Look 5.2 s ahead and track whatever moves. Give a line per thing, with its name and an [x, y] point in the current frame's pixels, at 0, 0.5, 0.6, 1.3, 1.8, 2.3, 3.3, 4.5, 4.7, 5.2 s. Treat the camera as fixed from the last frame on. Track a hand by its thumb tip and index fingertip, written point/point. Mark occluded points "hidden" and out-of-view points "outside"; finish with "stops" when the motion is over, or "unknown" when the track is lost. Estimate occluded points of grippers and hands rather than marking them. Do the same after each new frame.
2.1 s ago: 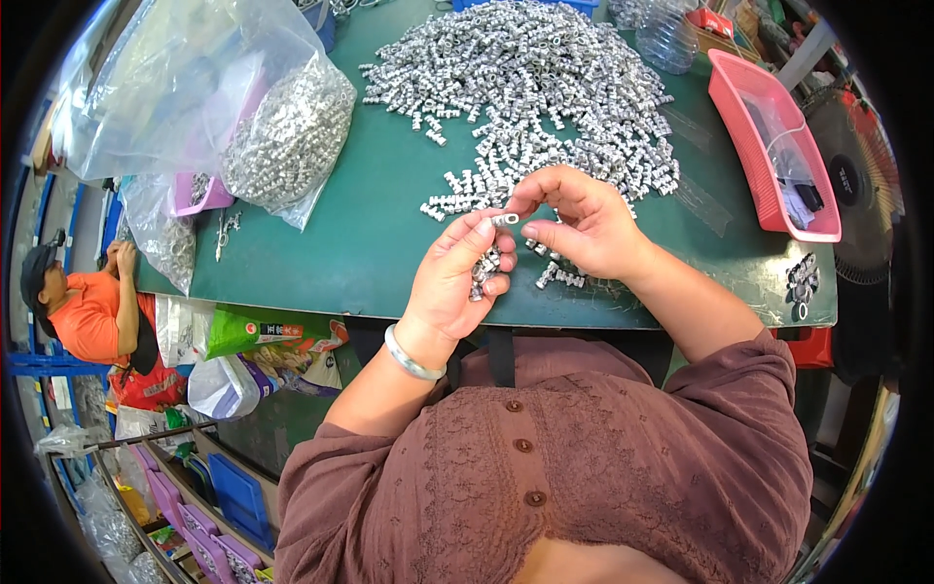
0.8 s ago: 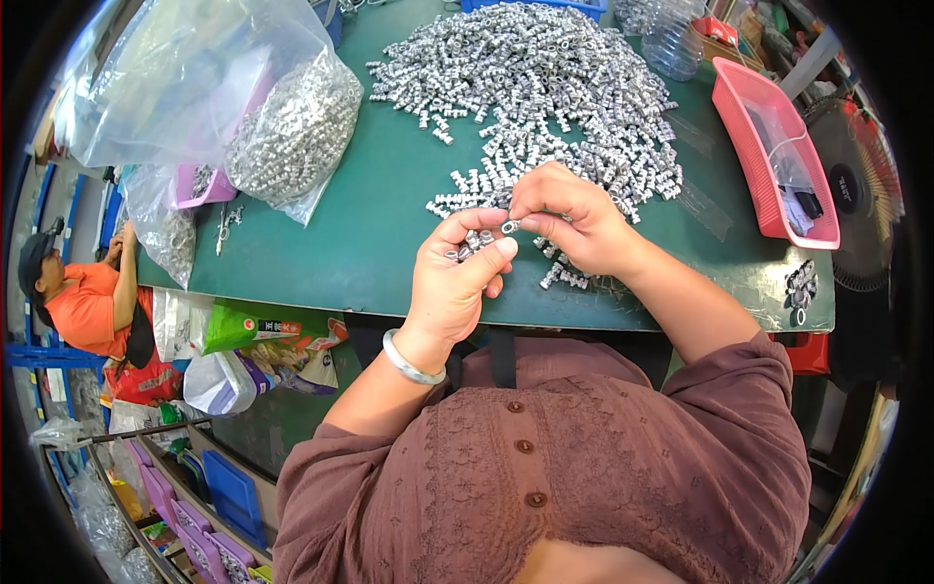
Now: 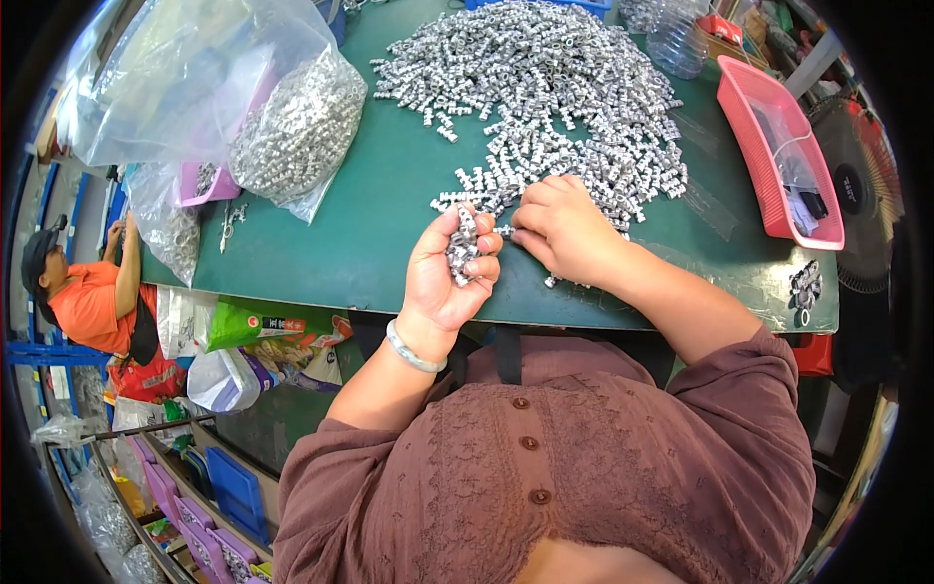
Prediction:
handful of small silver metal parts: [463, 248] [486, 261] [488, 263] [478, 251] [359, 209] hidden hidden hidden hidden hidden
small silver metal part: [505, 231] [512, 214] [512, 216] [483, 217] hidden hidden hidden hidden hidden hidden
left hand: [450, 206]/[467, 205] [483, 223]/[488, 209] [493, 227]/[495, 211] [465, 211]/[483, 209] [332, 158]/[350, 153] unknown
right hand: [521, 237]/[526, 229] [529, 220]/[534, 207] [530, 221]/[536, 208] [537, 216]/[536, 198] [545, 223]/[544, 214] [540, 223]/[538, 215] [521, 217]/[509, 181] [526, 240]/[523, 221] [527, 233]/[522, 217] [535, 221]/[521, 220]

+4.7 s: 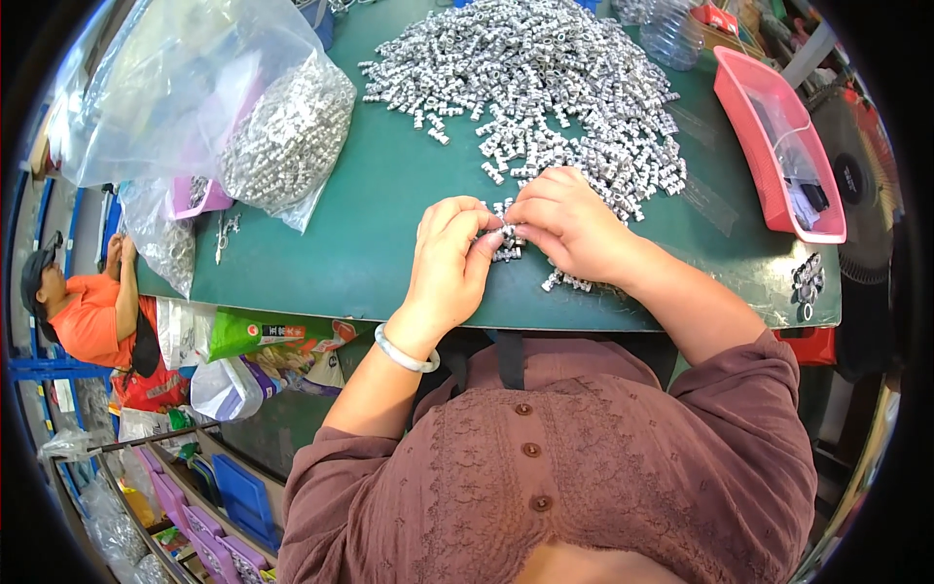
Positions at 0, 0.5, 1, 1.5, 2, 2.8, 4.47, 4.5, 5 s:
handful of small silver metal parts: hidden hidden hidden hidden hidden [462, 251] [471, 268] [470, 267] [459, 254]
small silver metal part: [506, 231] [515, 231] [481, 220] [463, 224] hidden hidden hidden hidden hidden
left hand: [492, 240]/[493, 224] [515, 244]/[508, 213] [463, 217]/[474, 206] [448, 216]/[457, 210] [500, 237]/[498, 230] [449, 226]/[457, 218] [474, 235]/[483, 228] [467, 232]/[478, 228] [440, 232]/[458, 217]
right hand: [522, 236]/[516, 221] [529, 225]/[515, 225] [530, 245]/[526, 230] [534, 246]/[535, 233] [525, 245]/[522, 222] [527, 257]/[524, 242] [524, 243]/[519, 231] [522, 248]/[519, 232] [517, 239]/[521, 230]

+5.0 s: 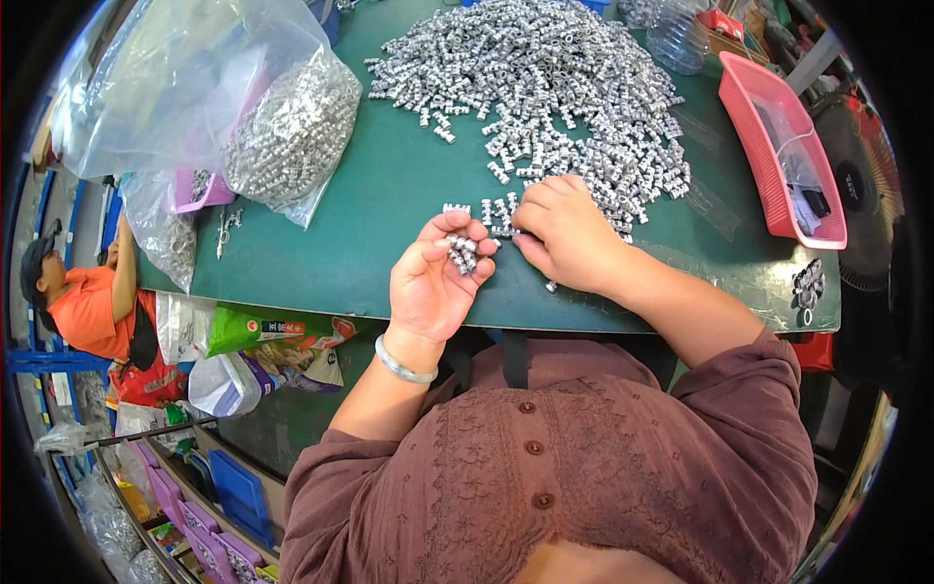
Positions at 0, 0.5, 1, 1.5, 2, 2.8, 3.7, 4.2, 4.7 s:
handful of small silver metal parts: [463, 254] [474, 265] [454, 252] [451, 270] [459, 260] [464, 275] [464, 254] [473, 273] [461, 258]
left hand: [444, 231]/[462, 217] [467, 229]/[478, 224] [434, 232]/[456, 222] [449, 231]/[459, 229] [494, 253]/[488, 235] [456, 233]/[469, 228] [494, 240]/[492, 232] [474, 232]/[483, 222] [452, 225]/[459, 221]
right hand: [521, 240]/[525, 230] [522, 240]/[520, 221] [522, 241]/[504, 219] [514, 233]/[501, 214] [523, 238]/[517, 230] [533, 244]/[528, 218] [522, 249]/[514, 222] [537, 225]/[538, 211] [543, 230]/[543, 221]

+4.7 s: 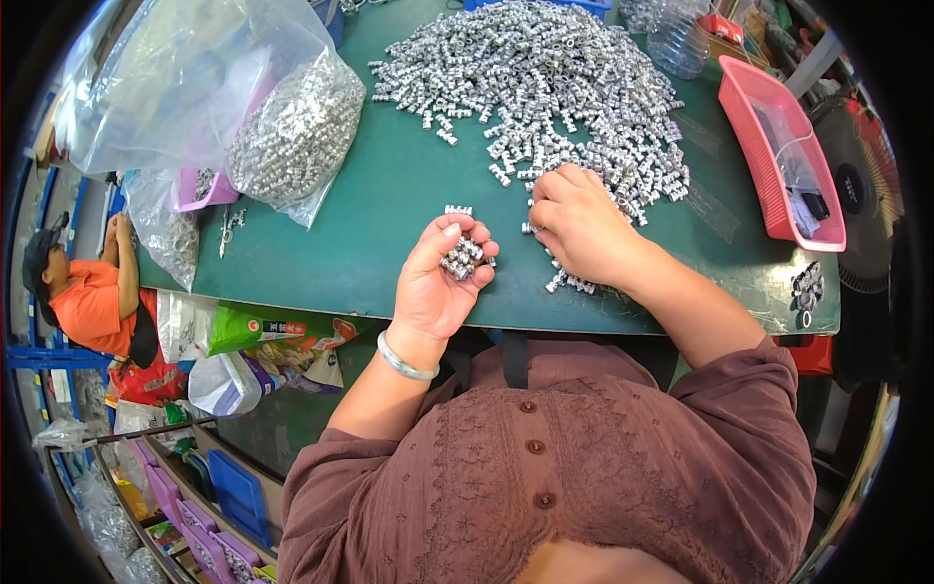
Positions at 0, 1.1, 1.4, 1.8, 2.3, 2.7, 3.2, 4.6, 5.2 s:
handful of small silver metal parts: [463, 258] [477, 279] [466, 261] [459, 258] [486, 274] [479, 263] [482, 260] [473, 272] [467, 277]
small silver metal part: hidden [504, 241] [499, 239] [506, 237] [516, 239] [507, 230] [512, 233] [481, 239] hidden
left hand: [454, 225]/[461, 222] [481, 239]/[489, 235] [481, 239]/[485, 229] [490, 243]/[488, 230] [508, 253]/[505, 243] [505, 248]/[499, 233] [511, 250]/[502, 236] [469, 243]/[486, 215] [463, 238]/[472, 228]
right hand: [544, 232]/[543, 223] [547, 213]/[537, 209] [540, 228]/[534, 220] [529, 243]/[528, 232] [528, 235]/[519, 227] [531, 233]/[527, 231] [531, 237]/[526, 235] [547, 208]/[539, 202] [548, 227]/[546, 220]

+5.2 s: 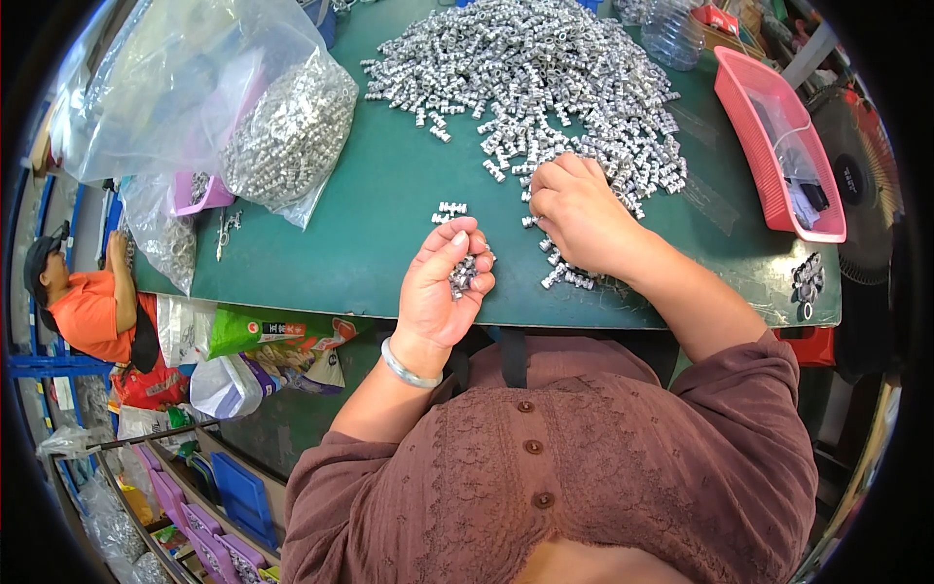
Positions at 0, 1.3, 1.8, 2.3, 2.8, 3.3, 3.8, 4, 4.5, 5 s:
handful of small silver metal parts: [463, 274] [470, 260] [480, 273] [477, 264] [453, 263] [414, 272] [435, 261] [452, 270] [422, 267] [421, 284]
small silver metal part: hidden [530, 218] [512, 219] [506, 227] [457, 225] hidden hidden hidden hidden hidden
left hand: [458, 234]/[466, 225] [457, 223]/[474, 217] [480, 231]/[486, 229] [487, 231]/[495, 220] [438, 232]/[455, 218] [400, 238]/[407, 224] [457, 246]/[459, 227] [444, 231]/[459, 225] [401, 232]/[421, 225] [422, 250]/[424, 233]
right hand: [544, 222]/[542, 215] [541, 223]/[539, 210] [530, 223]/[530, 212] [529, 234]/[532, 214] [526, 219]/[526, 207] [497, 263]/[503, 242] [500, 237]/[495, 233] [505, 229]/[501, 225] [492, 242]/[489, 224] [471, 238]/[472, 223]

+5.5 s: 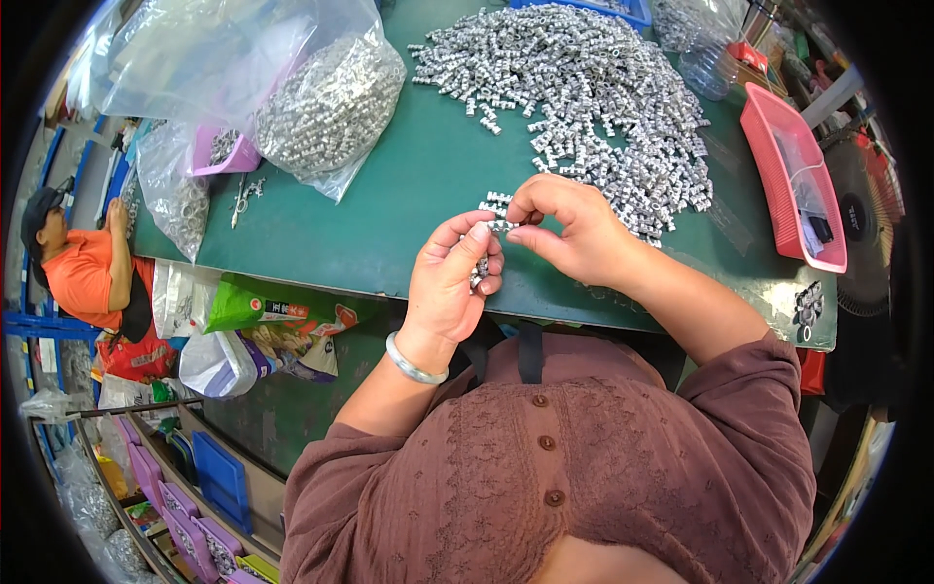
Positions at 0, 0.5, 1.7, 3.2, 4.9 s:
handful of small silver metal parts: [477, 270] [468, 268] [470, 271] [442, 257] [506, 263]
small silver metal part: [502, 226] [484, 230] [484, 236] hidden hidden
left hand: [476, 227]/[486, 216] [459, 222]/[472, 217] [456, 222]/[473, 224] [422, 217]/[443, 212] [504, 220]/[532, 233]
right hand: [518, 234]/[520, 218] [513, 242]/[516, 225] [504, 247]/[505, 242] [507, 222]/[510, 211] [542, 242]/[535, 233]

